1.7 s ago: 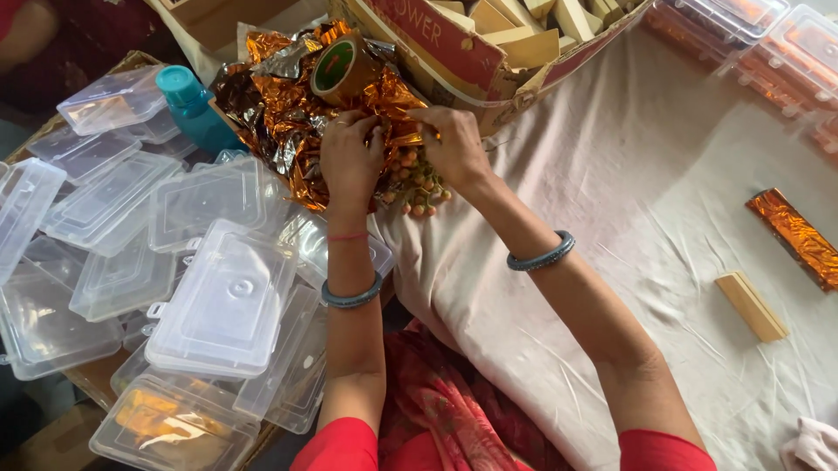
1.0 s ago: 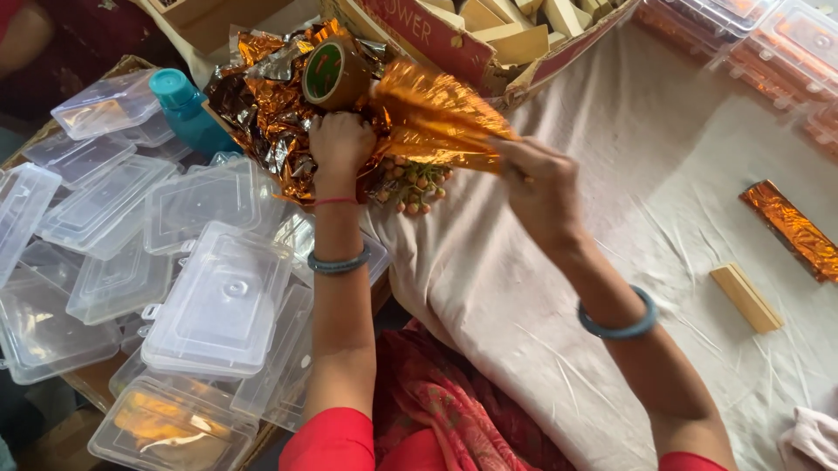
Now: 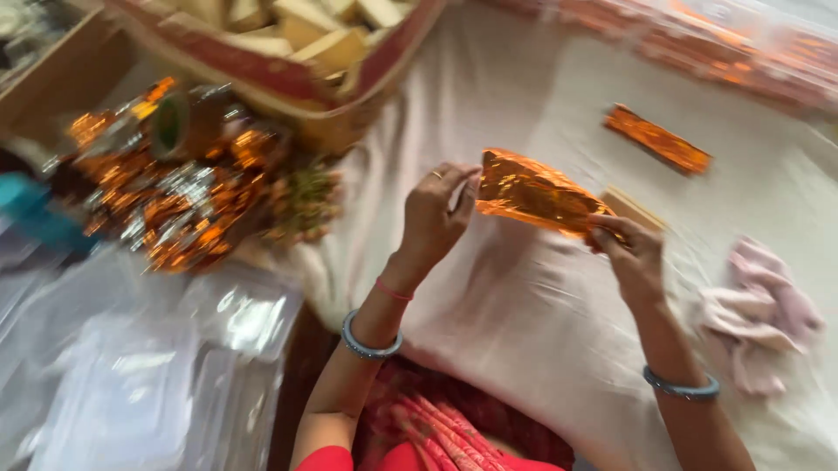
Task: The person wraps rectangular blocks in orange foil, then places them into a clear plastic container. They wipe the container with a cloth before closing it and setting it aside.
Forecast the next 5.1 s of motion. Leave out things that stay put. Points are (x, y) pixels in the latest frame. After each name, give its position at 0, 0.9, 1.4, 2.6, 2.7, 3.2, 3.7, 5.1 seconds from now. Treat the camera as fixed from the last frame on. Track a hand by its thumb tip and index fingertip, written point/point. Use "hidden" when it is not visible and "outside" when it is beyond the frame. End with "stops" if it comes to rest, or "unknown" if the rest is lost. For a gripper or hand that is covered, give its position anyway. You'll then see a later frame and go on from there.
orange and silver foil sheet: (540, 192) (570, 198) (593, 201) (594, 233) (597, 238) (617, 230) (584, 254) (542, 235)
left hand: (473, 175)/(475, 164) (559, 225)/(578, 190) (563, 208)/(574, 189) (581, 242)/(585, 254) (581, 247)/(587, 258) (569, 248)/(571, 257) (530, 221)/(527, 236) (566, 251)/(578, 213)
right hand: (600, 229)/(595, 218) (607, 241)/(607, 225) (585, 253)/(641, 208) (629, 241)/(642, 221) (632, 241)/(637, 224) (678, 235)/(671, 230) (665, 229)/(658, 220) (614, 200)/(635, 188)

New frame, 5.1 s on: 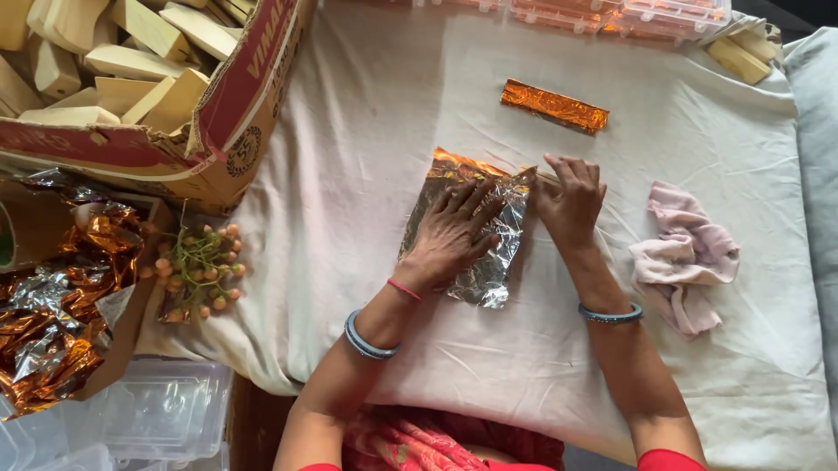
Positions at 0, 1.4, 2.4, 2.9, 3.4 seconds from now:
orange and silver foil sheet: (471, 228) (472, 209) (484, 205) (489, 206) (489, 200)
rectangular wooden block: (549, 182) (627, 176) stops
left hand: (499, 238)/(501, 195) (513, 222)/(507, 166) (485, 185)/(478, 156) (502, 175)/(501, 142) (506, 189)/(497, 146)
right hand: (534, 173)/(551, 156) (488, 199)/(486, 171) (486, 212)/(504, 156) (497, 217)/(520, 160) (441, 250)/(448, 199)

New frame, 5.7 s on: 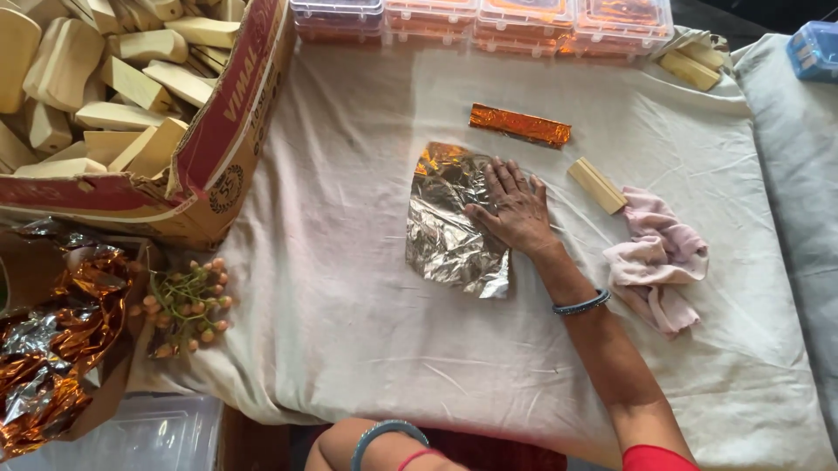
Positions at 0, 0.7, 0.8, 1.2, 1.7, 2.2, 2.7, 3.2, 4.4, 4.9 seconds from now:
rectangular wooden block: (597, 186) (597, 186) (597, 186) (596, 182) (541, 184) (459, 176) (458, 183) (463, 191) (459, 194) (462, 200)
left hand: (557, 440)/(589, 414) (474, 208)/(469, 177) (479, 212)/(470, 177) (492, 223)/(473, 178) (492, 221)/(473, 176) (476, 218)/(460, 183) (434, 187)/(433, 170) (450, 198)/(442, 167) (440, 193)/(431, 147) (435, 189)/(438, 184)
right hand: (467, 212)/(488, 166) (473, 212)/(487, 172) (479, 218)/(490, 181) (591, 197)/(613, 177) (545, 199)/(558, 183) (471, 187)/(474, 169) (474, 195)/(474, 174) (481, 182)/(485, 163) (497, 191)/(496, 187) (503, 193)/(497, 192)

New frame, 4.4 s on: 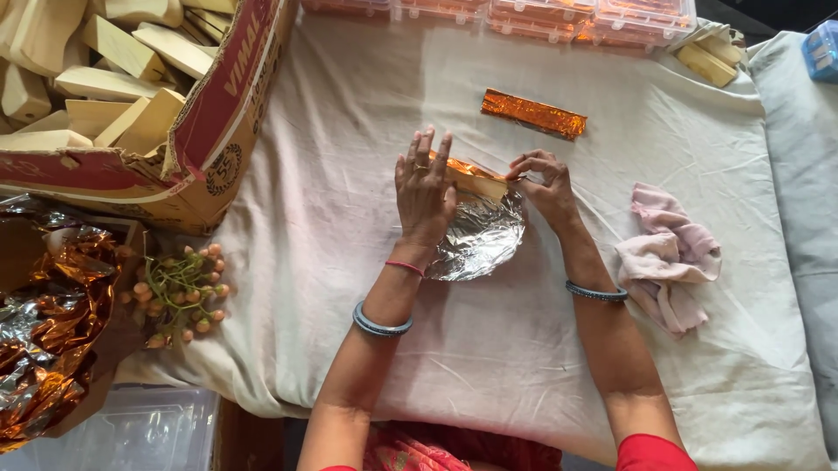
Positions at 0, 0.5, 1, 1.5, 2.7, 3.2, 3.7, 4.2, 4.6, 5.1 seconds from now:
left hand: (450, 183)/(446, 133) (445, 178)/(449, 173) (447, 184)/(451, 178) (436, 166)/(432, 158) (462, 184)/(462, 154) (461, 194)/(459, 173) (459, 194)/(457, 167) (457, 187)/(458, 152) (464, 192)/(462, 172) (463, 193)/(465, 149)
right hand: (508, 183)/(508, 179) (514, 185)/(509, 184) (494, 180)/(502, 176) (495, 194)/(503, 179) (496, 199)/(502, 180) (501, 204)/(505, 181) (491, 202)/(496, 180) (494, 199)/(502, 180) stops

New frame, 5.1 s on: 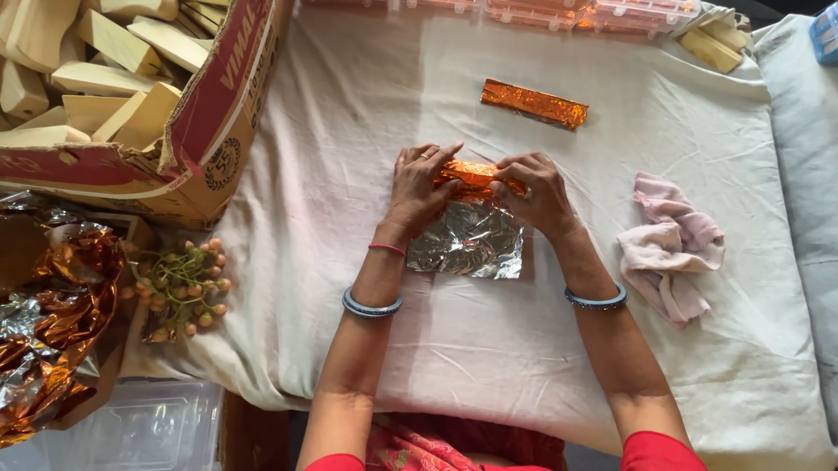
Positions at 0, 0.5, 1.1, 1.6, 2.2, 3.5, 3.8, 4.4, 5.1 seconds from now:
orange and silver foil sheet: (471, 218) (470, 214) (473, 206) (474, 203) (477, 204) (470, 181) (471, 183) (481, 191) (476, 193)
left hand: (460, 185)/(461, 141) (461, 189)/(463, 144) (445, 180)/(444, 162) (452, 173)/(448, 147) (451, 179)/(452, 165) (434, 174)/(433, 153) (426, 163)/(420, 153) (463, 182)/(460, 152) (461, 182)/(462, 157)
right hand: (491, 187)/(499, 178) (492, 188)/(494, 163) (494, 187)/(494, 166) (494, 188)/(494, 169) (491, 185)/(493, 164) stops

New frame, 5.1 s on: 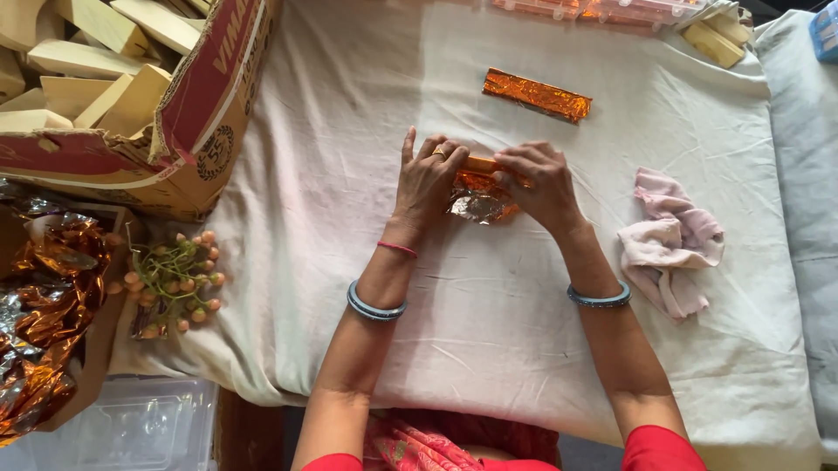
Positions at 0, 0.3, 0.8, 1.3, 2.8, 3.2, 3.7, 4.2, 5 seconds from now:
left hand: (464, 177)/(466, 151) (441, 172)/(450, 149) (455, 173)/(450, 148) (428, 158)/(429, 139) (430, 165)/(441, 134) (453, 179)/(450, 177) (452, 192)/(449, 188) (453, 199)/(447, 177) (448, 213)/(447, 194)
right hand: (499, 170)/(502, 156) (493, 182)/(497, 166) (491, 186)/(494, 166) (491, 186)/(495, 167) (491, 184)/(493, 163) (489, 196)/(493, 179) (487, 203)/(494, 190) (484, 208)/(482, 181) (496, 211)/(497, 190)

